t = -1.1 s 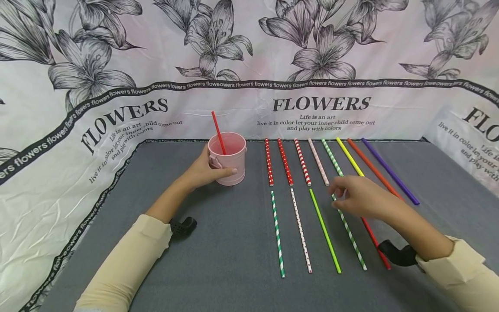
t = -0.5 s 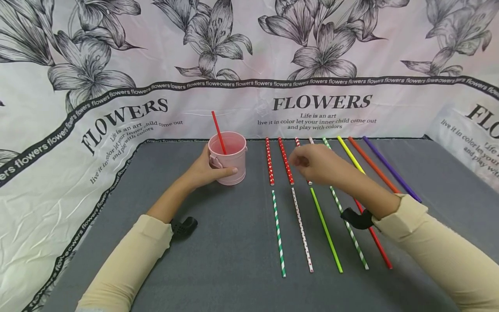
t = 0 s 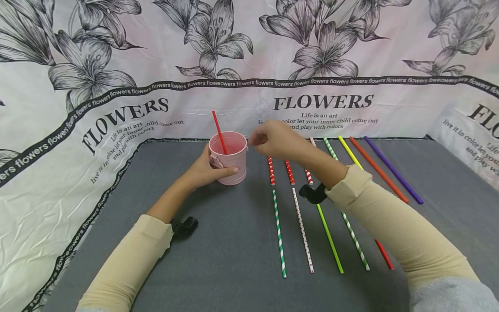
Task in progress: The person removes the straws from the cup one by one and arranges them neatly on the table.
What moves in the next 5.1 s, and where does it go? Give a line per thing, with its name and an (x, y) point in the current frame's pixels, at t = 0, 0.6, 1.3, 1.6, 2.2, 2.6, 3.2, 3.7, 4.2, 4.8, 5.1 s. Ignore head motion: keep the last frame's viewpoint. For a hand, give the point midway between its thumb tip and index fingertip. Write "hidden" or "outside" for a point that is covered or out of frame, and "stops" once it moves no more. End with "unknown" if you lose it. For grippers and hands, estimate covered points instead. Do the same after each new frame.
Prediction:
plain red straw: (221, 140) (221, 140) (218, 136) (219, 135) (225, 121) (233, 112) (260, 95) (286, 117) (315, 136) (363, 161) (378, 189)
right hand: (259, 147) (232, 144) (227, 146) (226, 144) (228, 120) (236, 106) (261, 93) (287, 114) (316, 134) (361, 154) (372, 174)

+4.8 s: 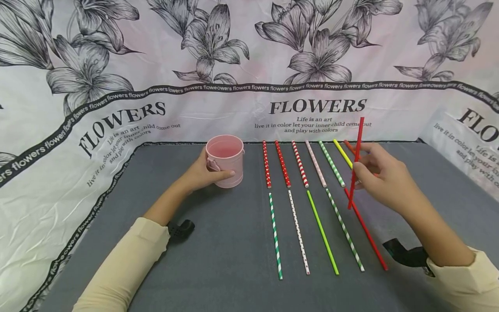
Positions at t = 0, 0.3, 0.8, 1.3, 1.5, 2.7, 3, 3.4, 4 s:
plain red straw: (356, 163) (371, 191) (385, 220) (392, 229) stops
left hand: (230, 158) (230, 158) (230, 158) (229, 159) (229, 159) (229, 158) (229, 159) (229, 158) (223, 166)
right hand: (355, 156) (366, 176) (375, 200) (382, 212) (384, 212) (384, 212) (384, 213) (385, 214) (380, 201)

